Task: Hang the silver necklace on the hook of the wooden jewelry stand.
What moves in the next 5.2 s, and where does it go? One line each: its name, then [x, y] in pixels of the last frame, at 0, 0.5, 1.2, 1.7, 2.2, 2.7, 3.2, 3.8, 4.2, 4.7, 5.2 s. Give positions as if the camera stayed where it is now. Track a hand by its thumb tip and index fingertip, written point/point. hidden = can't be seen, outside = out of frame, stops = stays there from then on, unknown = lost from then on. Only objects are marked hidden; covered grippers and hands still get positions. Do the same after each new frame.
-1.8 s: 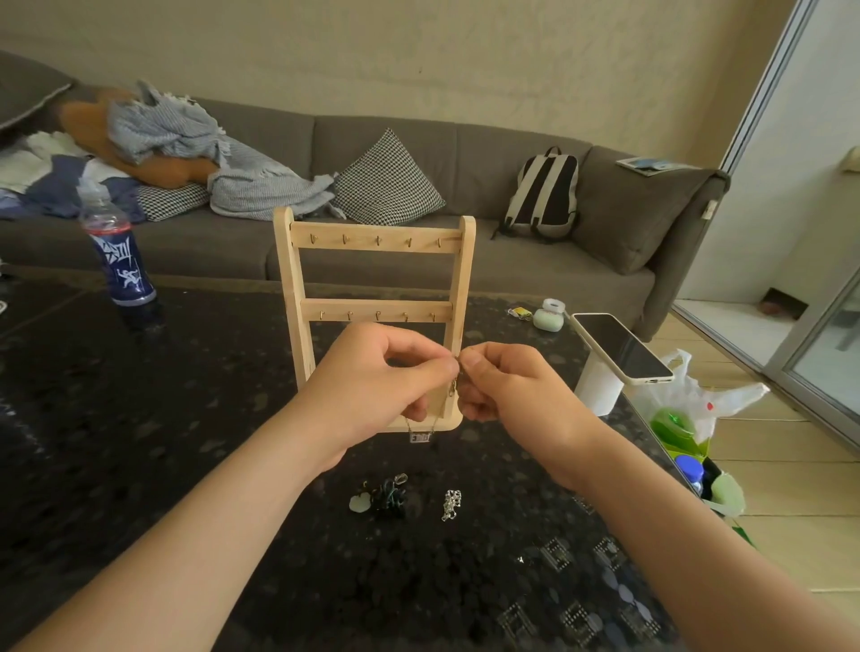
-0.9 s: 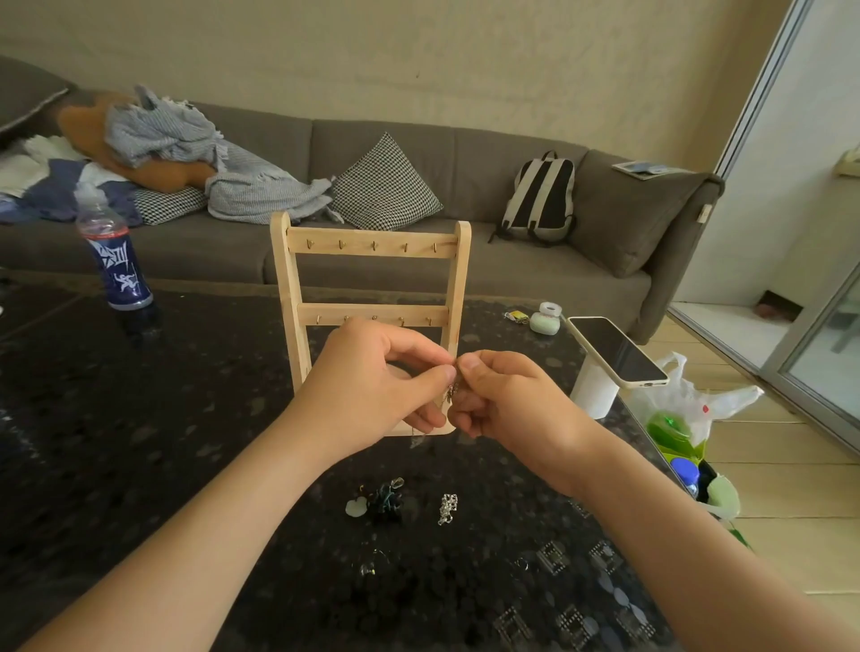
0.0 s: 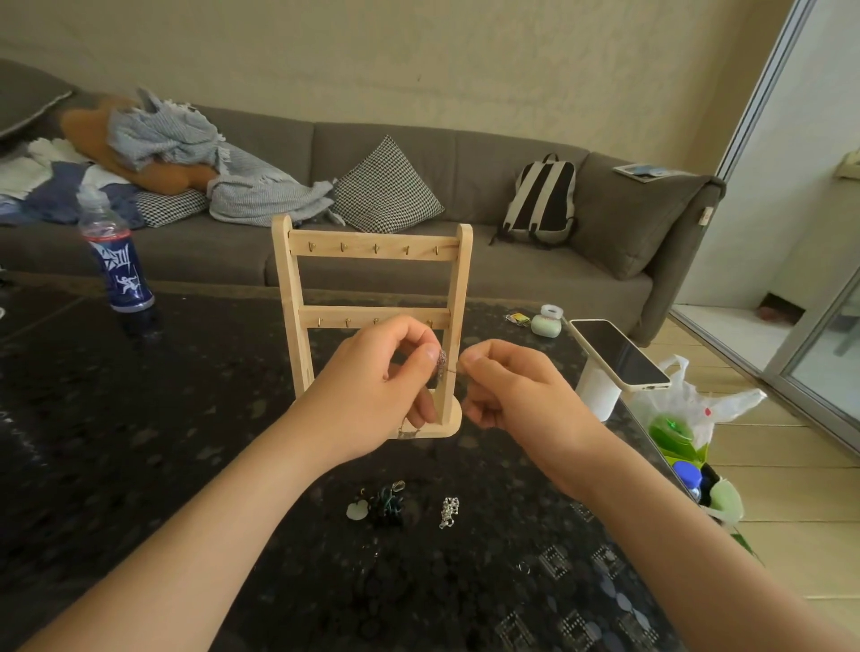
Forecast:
thin silver necklace with rectangular pendant: [438, 379] [441, 391] [442, 391] [429, 390] [445, 394] [445, 413] [444, 412] [448, 422] [442, 432] [423, 377] [434, 359]
left hand: [432, 350]/[439, 359] [441, 355]/[448, 363] [440, 360]/[450, 370] [424, 355]/[436, 367] [446, 359]/[464, 369] [442, 362]/[454, 365] [435, 361]/[448, 362] [446, 379]/[440, 390] [447, 401]/[435, 401] [396, 351]/[392, 349] [391, 362]/[412, 351]
right hand: [467, 356]/[457, 379] [451, 364]/[448, 379] [459, 367]/[453, 383] [476, 349]/[459, 375] [492, 346]/[477, 373] [466, 363]/[459, 375] [452, 365]/[447, 382] [457, 371]/[447, 408] [449, 387]/[449, 431] [457, 413]/[453, 430] [483, 366]/[488, 374]

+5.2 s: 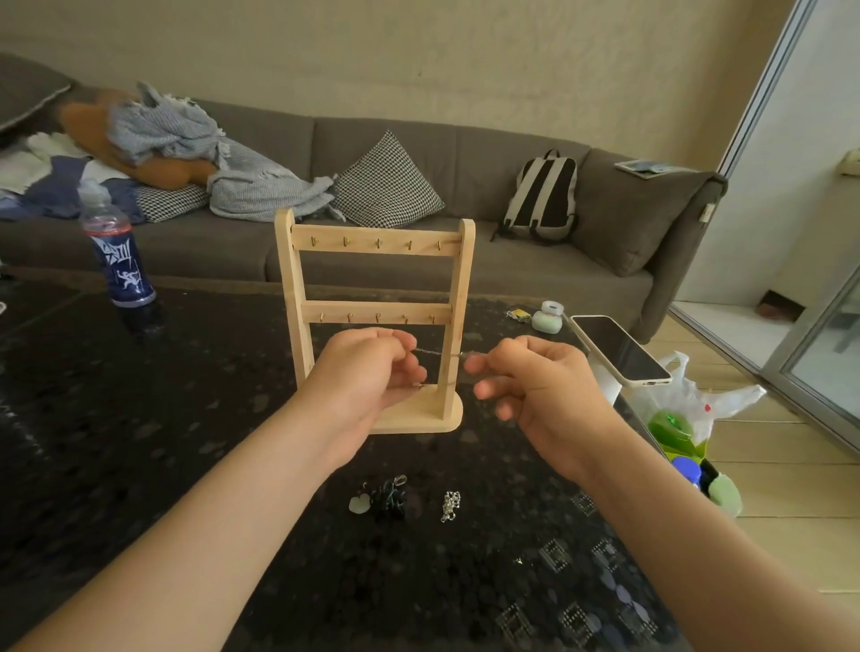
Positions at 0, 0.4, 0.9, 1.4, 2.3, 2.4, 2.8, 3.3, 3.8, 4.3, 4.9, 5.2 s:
thin silver necklace with rectangular pendant: [437, 354] [435, 366] [441, 399] [441, 393] [435, 399] [438, 392] [449, 376] [439, 387] [429, 398] [421, 399] [435, 403] [443, 418]
left hand: [394, 357]/[415, 346] [407, 346]/[410, 334] [428, 347]/[433, 362] [436, 366]/[442, 382] [446, 365]/[449, 375] [439, 365]/[443, 368] [444, 373]/[452, 375] [447, 349]/[456, 357] [437, 353]/[448, 372] [440, 360]/[440, 398] [446, 363]/[460, 382] [440, 379]/[444, 416]
right hand: [485, 361]/[491, 369] [459, 390]/[461, 387] [455, 351]/[440, 380] [449, 372]/[456, 377] [460, 362]/[450, 383] [464, 360]/[453, 379] [466, 356]/[453, 375] [461, 356]/[447, 378] [468, 363]/[456, 391] [466, 359]/[457, 381] [454, 379]/[456, 388] [462, 378]/[459, 399]

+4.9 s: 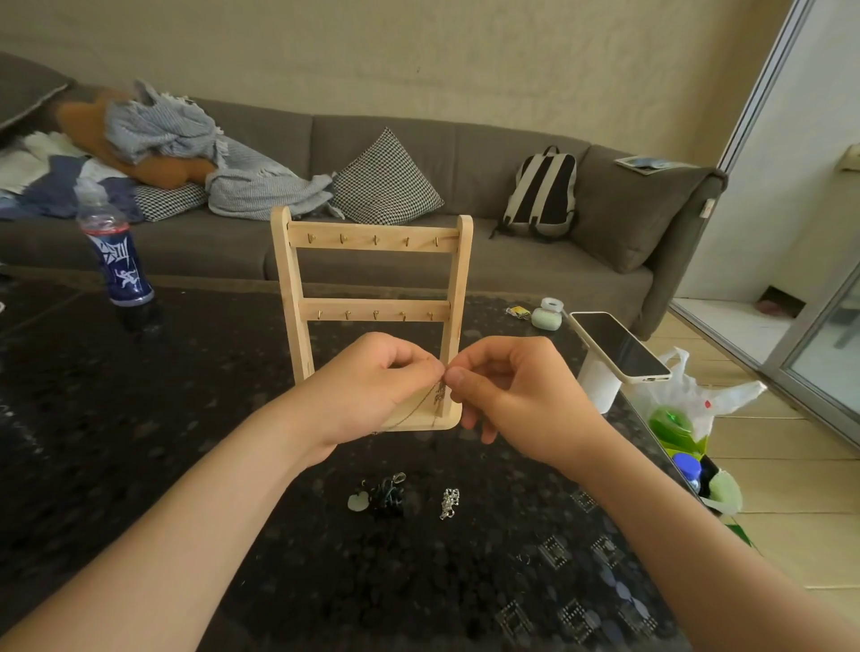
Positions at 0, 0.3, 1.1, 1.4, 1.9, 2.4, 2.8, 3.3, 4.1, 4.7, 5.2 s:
thin silver necklace with rectangular pendant: [433, 399] [441, 414] [430, 408] [407, 437] [409, 435] [412, 436] [408, 431] [427, 435] [436, 375] [438, 380] [440, 381]
left hand: [444, 360]/[458, 378] [438, 376]/[441, 413] [430, 361]/[436, 391] [422, 357]/[420, 402] [428, 382]/[445, 372] [429, 384]/[450, 380] [426, 372]/[442, 367] [415, 361]/[435, 349] [431, 363]/[444, 351] [438, 362]/[436, 368] [447, 372]/[445, 376]
right hand: [452, 376]/[454, 385] [460, 374]/[457, 396] [457, 382]/[445, 388] [450, 379]/[439, 389] [457, 368]/[444, 385] [461, 361]/[453, 377] [468, 363]/[457, 377] [471, 342]/[467, 365] [448, 365]/[438, 372] [447, 370]/[438, 375] [450, 376]/[442, 378]

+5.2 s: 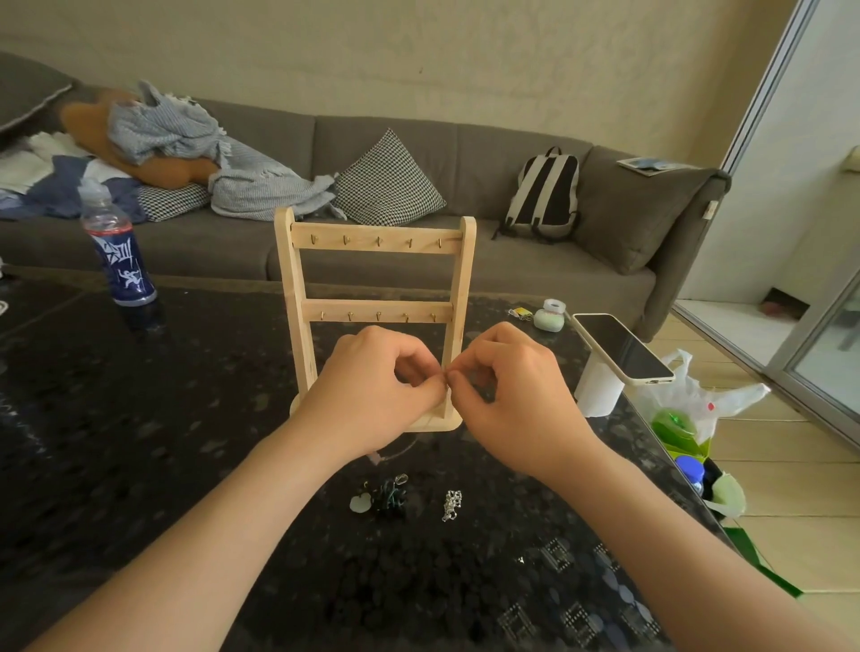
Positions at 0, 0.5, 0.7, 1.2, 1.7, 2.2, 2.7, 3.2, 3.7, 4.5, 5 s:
thin silver necklace with rectangular pendant: [443, 383] [447, 379] [449, 386] [448, 411] [445, 410] [435, 395] [428, 398] [427, 390] [419, 391] [445, 374] [454, 368]
left hand: [450, 374]/[448, 378] [454, 370]/[448, 377] [450, 370]/[449, 384] [452, 378]/[452, 406] [448, 378]/[452, 382] [442, 362]/[453, 361] [441, 356]/[451, 356] [437, 346]/[447, 342] [434, 347]/[443, 346] [446, 358]/[450, 353] [446, 363]/[447, 355]
right hand: [453, 378]/[445, 380] [454, 374]/[449, 379] [457, 374]/[450, 379] [460, 376]/[454, 396] [458, 366]/[448, 390] [468, 372]/[455, 374] [450, 392]/[442, 374] [448, 386]/[441, 370] [489, 363]/[465, 363] [455, 362]/[449, 373] [476, 374]/[473, 390]

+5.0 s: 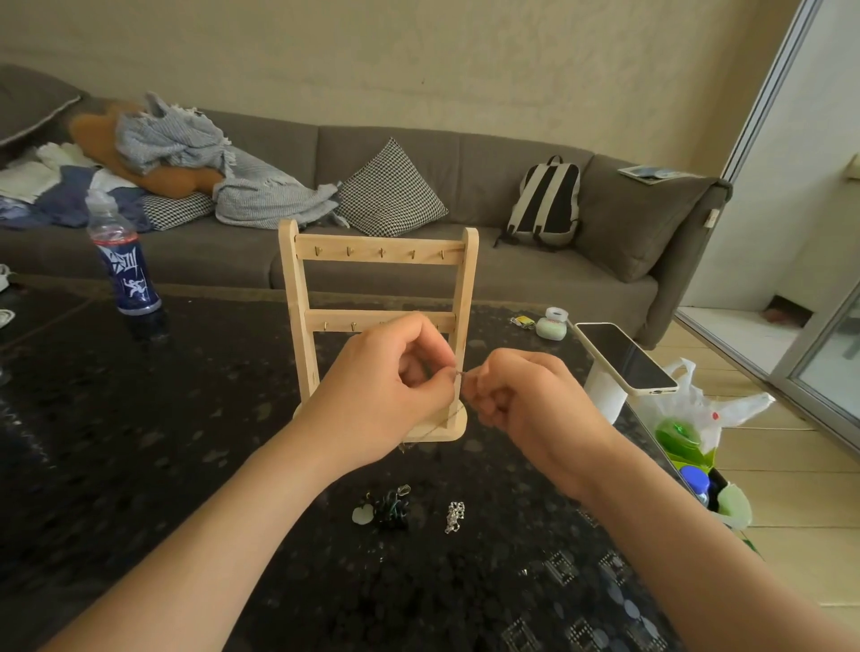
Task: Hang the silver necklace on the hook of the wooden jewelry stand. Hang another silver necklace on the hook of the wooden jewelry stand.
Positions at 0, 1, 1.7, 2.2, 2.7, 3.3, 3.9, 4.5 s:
thin silver necklace with rectangular pendant: [457, 379] [448, 409] [432, 444] [427, 438] [423, 431] [438, 385] [455, 389] [433, 376]
left hand: [449, 375]/[450, 367] [447, 375]/[448, 408] [458, 379]/[464, 401] [448, 366]/[460, 383] [423, 354]/[434, 375] [442, 355]/[456, 368] [455, 376]/[457, 373] [429, 368]/[428, 370]
right hand: [479, 386]/[476, 402] [478, 392]/[474, 407] [474, 382]/[464, 386] [460, 363]/[455, 368] [458, 372]/[457, 380] [447, 369]/[443, 375] [474, 380]/[467, 400] [483, 358]/[463, 369]

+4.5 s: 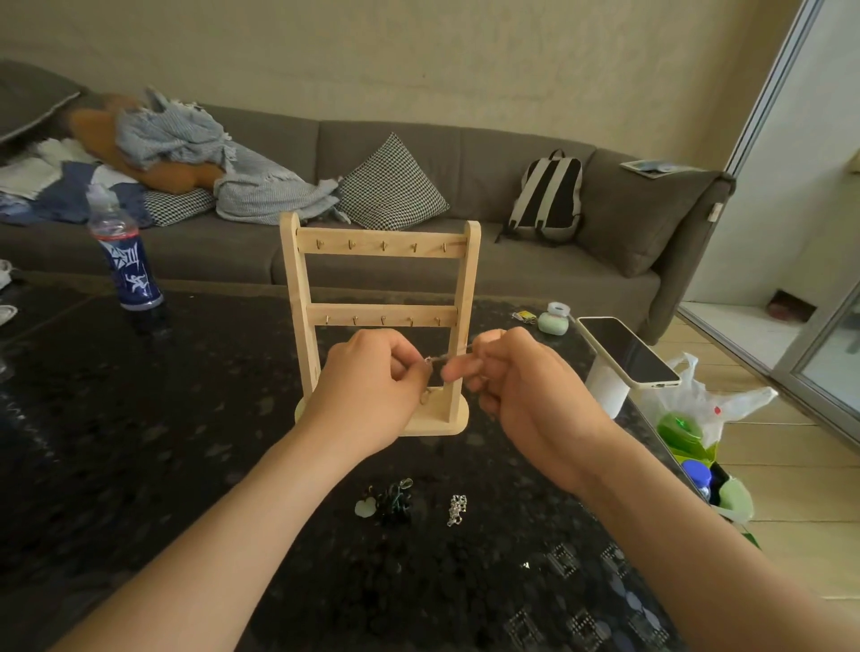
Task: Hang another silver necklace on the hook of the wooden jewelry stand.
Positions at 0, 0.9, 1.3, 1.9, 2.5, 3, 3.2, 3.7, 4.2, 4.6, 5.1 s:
thin silver necklace with rectangular pendant: [435, 370] [426, 389] [430, 381] [420, 415] [426, 398] [416, 407] [418, 407] [426, 412] [433, 409] stops
left hand: [431, 362]/[430, 364] [427, 319]/[418, 360] [426, 329]/[405, 339] [432, 358]/[441, 365] [428, 341]/[437, 343] [428, 328]/[437, 329] [432, 331]/[445, 335] [439, 344]/[447, 353] [437, 340]/[451, 343] stops
right hand: [485, 352]/[465, 363] [439, 399]/[418, 375] [423, 414]/[413, 389] [448, 371]/[435, 369] [459, 370]/[448, 355] [455, 381]/[459, 358] [457, 357]/[449, 343] [455, 355]/[449, 358] [461, 353]/[450, 366] [462, 347]/[454, 360] [449, 366]/[456, 361]

